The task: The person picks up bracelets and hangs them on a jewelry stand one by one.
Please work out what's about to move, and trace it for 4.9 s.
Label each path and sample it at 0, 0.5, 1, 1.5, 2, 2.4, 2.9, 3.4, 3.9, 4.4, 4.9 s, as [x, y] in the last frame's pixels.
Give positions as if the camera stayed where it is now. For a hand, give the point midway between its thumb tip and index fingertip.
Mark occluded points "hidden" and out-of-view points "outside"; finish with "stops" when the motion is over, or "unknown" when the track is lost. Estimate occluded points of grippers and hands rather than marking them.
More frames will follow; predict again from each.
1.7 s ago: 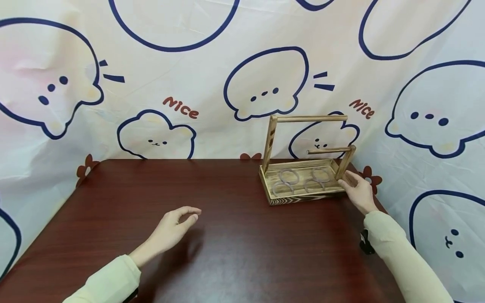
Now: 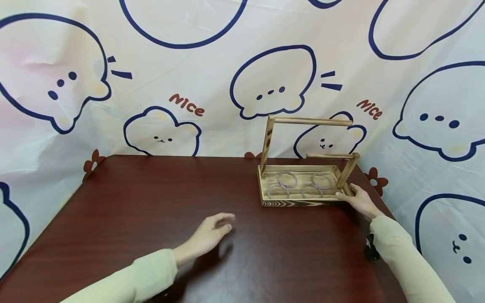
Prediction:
wooden jewelry stand: [304, 175] [304, 175] [305, 175] [301, 176] [294, 179] [288, 180] [279, 182] [267, 186] [257, 189] [252, 192] [251, 193]
translucent pale bracelet: [321, 181] [322, 181] [322, 182] [318, 183] [313, 186] [307, 187] [300, 189] [288, 192] [280, 196] [276, 199] [275, 200]
translucent pale bracelet: [311, 192] [311, 192] [311, 192] [308, 194] [301, 195] [296, 197] [287, 199] [275, 203] [265, 208] [261, 211] [259, 213]
left hand: [228, 219] [257, 184] stops
right hand: [339, 187] [337, 186] [337, 187] [333, 189] [327, 191] [322, 193] [315, 195] [301, 199] [293, 203] [287, 206] [288, 209]

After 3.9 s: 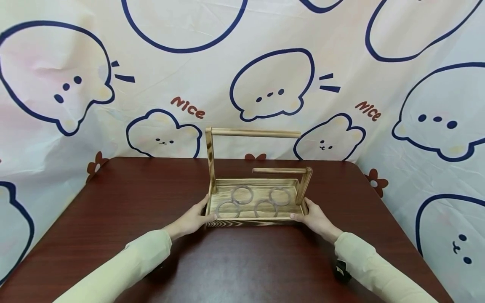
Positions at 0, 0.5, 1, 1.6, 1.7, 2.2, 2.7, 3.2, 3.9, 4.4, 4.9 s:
wooden jewelry stand: [257, 190] [252, 192] [251, 194] stops
translucent pale bracelet: [280, 197] [275, 199] stops
translucent pale bracelet: [264, 209] [260, 211] [259, 214] stops

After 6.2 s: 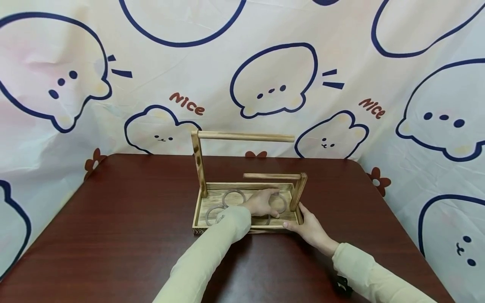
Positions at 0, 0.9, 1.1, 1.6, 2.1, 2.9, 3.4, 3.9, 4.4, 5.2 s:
translucent pale bracelet: [277, 205] [278, 201] [276, 199] [270, 197] [266, 206] [248, 211] [241, 206] [232, 200] [226, 192] [231, 176]
left hand: [275, 202] [276, 198] [276, 196] [269, 193] [266, 202] [251, 209] [244, 205] [231, 198] [225, 190] [230, 174]

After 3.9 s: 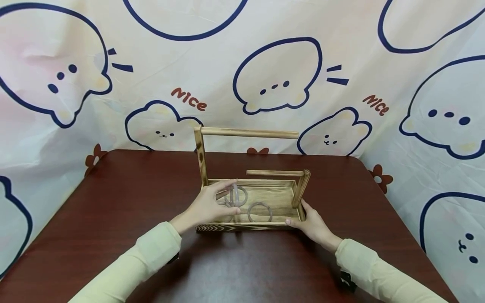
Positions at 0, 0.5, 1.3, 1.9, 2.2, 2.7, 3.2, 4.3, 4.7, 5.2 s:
translucent pale bracelet: [236, 197] [230, 190] [235, 173] [248, 171] [255, 171] [264, 169] [275, 169] [291, 172] [293, 176] [291, 179]
left hand: [234, 195] [229, 187] [234, 171] [247, 170] [254, 170] [263, 170] [274, 168] [289, 172] [291, 175] [289, 178]

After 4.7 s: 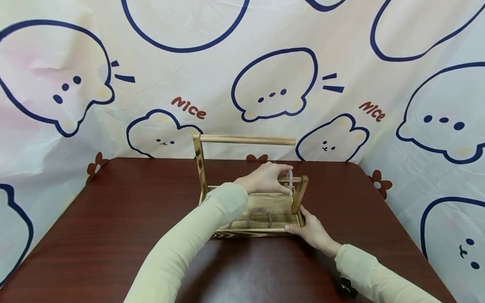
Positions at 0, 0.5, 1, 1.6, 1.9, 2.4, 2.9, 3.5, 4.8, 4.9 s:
left hand: [289, 180] [287, 183] [288, 180] [286, 170] [282, 166] [257, 161] [237, 178] [234, 203] [255, 217] [255, 216]

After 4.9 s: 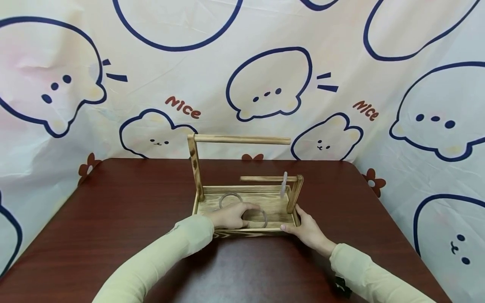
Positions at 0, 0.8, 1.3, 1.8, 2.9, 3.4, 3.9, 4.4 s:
translucent pale bracelet: [255, 219] [257, 214] [259, 214] [259, 214] [257, 205] [249, 211] [246, 211] [237, 207]
left hand: [251, 216] [253, 211] [257, 213] [257, 213] [257, 203] [253, 210] [249, 210] [237, 203]

